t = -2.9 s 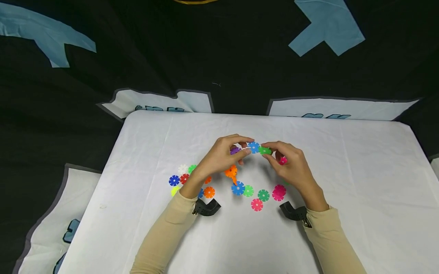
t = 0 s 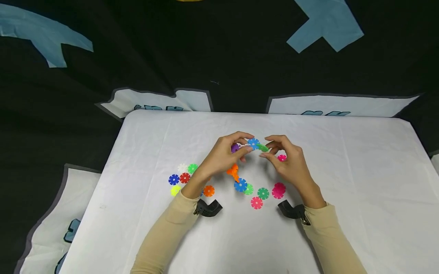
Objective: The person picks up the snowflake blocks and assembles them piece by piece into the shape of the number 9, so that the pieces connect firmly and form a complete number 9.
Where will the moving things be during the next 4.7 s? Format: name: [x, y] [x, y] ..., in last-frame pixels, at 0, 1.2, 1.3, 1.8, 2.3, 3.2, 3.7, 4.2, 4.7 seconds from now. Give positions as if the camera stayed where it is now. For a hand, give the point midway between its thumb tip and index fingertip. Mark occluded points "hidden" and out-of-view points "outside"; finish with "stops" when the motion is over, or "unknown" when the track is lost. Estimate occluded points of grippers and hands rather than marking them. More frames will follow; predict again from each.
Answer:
chain of multicolored snowflake blocks: [235, 152] [225, 146] [225, 147] [225, 147] [225, 146] [226, 147] [228, 149] [231, 151] [232, 151]
light green snowflake block: [263, 148] [251, 142] [252, 143] [252, 143] [251, 143] [251, 140] [254, 142] stops
light pink snowflake block: [257, 202] [257, 202] [257, 202] [257, 202] [263, 182] [269, 147] [266, 144] stops
light green snowflake block: [249, 190] [246, 189] [247, 185] [259, 168] [265, 162] [270, 162] stops
dark green snowflake block: [263, 193] [263, 193] [261, 195] [263, 190] [268, 184] [278, 174] stops
right hand: [259, 148] [248, 197] [250, 192] [251, 192] [255, 180] [265, 143] [261, 141] stops

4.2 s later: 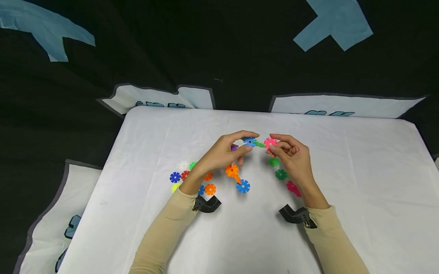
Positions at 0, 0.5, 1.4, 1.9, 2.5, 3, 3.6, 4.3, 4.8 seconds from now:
chain of multicolored snowflake blocks: [234, 150] [235, 150] [233, 149] [231, 147] [235, 150] [237, 150] [235, 163] [234, 168] [232, 168]
light green snowflake block: [259, 144] [258, 144] [256, 140] [255, 140] [258, 146] [254, 146] [250, 150] stops
light pink snowflake block: [270, 144] [270, 144] [269, 143] [267, 144] [266, 148] [263, 147] [260, 149] stops
light green snowflake block: [274, 162] [274, 162] [274, 162] [274, 162] [274, 162] [274, 162] [274, 162] [278, 160] [280, 147]
right hand: [264, 141] [263, 143] [262, 143] [261, 143] [259, 147] [258, 146] [275, 151] [269, 161] [272, 150]

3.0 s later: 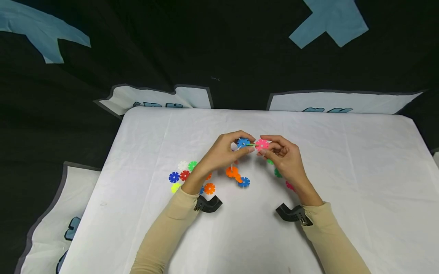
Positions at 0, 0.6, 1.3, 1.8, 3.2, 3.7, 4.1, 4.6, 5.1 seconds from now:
chain of multicolored snowflake blocks: [235, 149] [233, 162] [232, 167] [231, 167] [232, 169] [231, 170] [230, 169] [233, 169] [230, 167]
light green snowflake block: [252, 145] [248, 148] [247, 151] [246, 150] [246, 151] [246, 152] [245, 150] stops
light green snowflake block: [270, 161] [270, 161] [277, 158] [278, 145] [267, 152] [266, 153] [265, 152] stops
right hand: [256, 144] [273, 150] [268, 159] [270, 148] [259, 158] [258, 160] [259, 157] [261, 154] [290, 146]

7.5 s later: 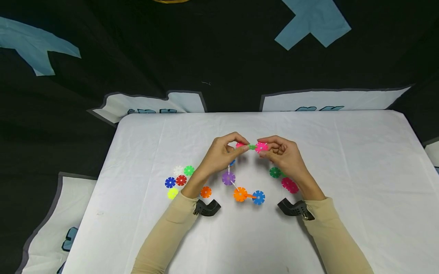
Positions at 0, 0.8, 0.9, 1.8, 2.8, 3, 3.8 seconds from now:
chain of multicolored snowflake blocks: [230, 172] [229, 174] [228, 176] [228, 177] [230, 180] stops
light pink snowflake block: [240, 146] [240, 148] [239, 148] [235, 153] [237, 158] stops
light green snowflake block: [252, 147] [249, 149] [248, 148] [245, 150] [246, 158] stops
magenta snowflake block: [261, 148] [258, 150] [256, 149] [255, 151] [256, 156] stops
dark green snowflake block: [275, 172] [275, 172] [275, 172] [275, 172] [271, 156] stops
left hand: [243, 147] [246, 147] [246, 147] [247, 149] [249, 156] stops
right hand: [253, 147] [257, 143] [266, 138] [269, 174] [268, 160] [267, 161] [260, 160]

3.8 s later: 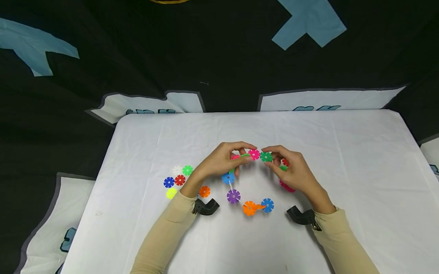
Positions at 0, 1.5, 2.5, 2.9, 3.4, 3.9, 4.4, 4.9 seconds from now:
magenta snowflake block: [254, 155] [252, 160] [251, 157] [252, 157] [245, 151] stops
dark green snowflake block: [266, 157] [262, 166] [261, 163] [263, 161] [255, 156] stops
right hand: [258, 159] [255, 170] [253, 167] [254, 163] [285, 157] [282, 163] [287, 158] [286, 157]

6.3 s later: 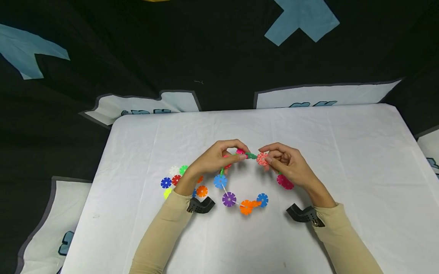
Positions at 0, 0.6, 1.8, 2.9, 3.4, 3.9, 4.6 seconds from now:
magenta snowflake block: [241, 152] [243, 152] [245, 153] [237, 157] stops
dark green snowflake block: [252, 156] [253, 155] [253, 153] [246, 158] stops
red snowflake block: [263, 160] [262, 158] [261, 154] [253, 159] stops
light green snowflake block: [280, 169] [280, 169] [280, 169] [280, 169] [280, 168] [281, 164] [274, 160]
right hand: [258, 155] [256, 154] [257, 150] [276, 146] [277, 168] [276, 164] [267, 161]

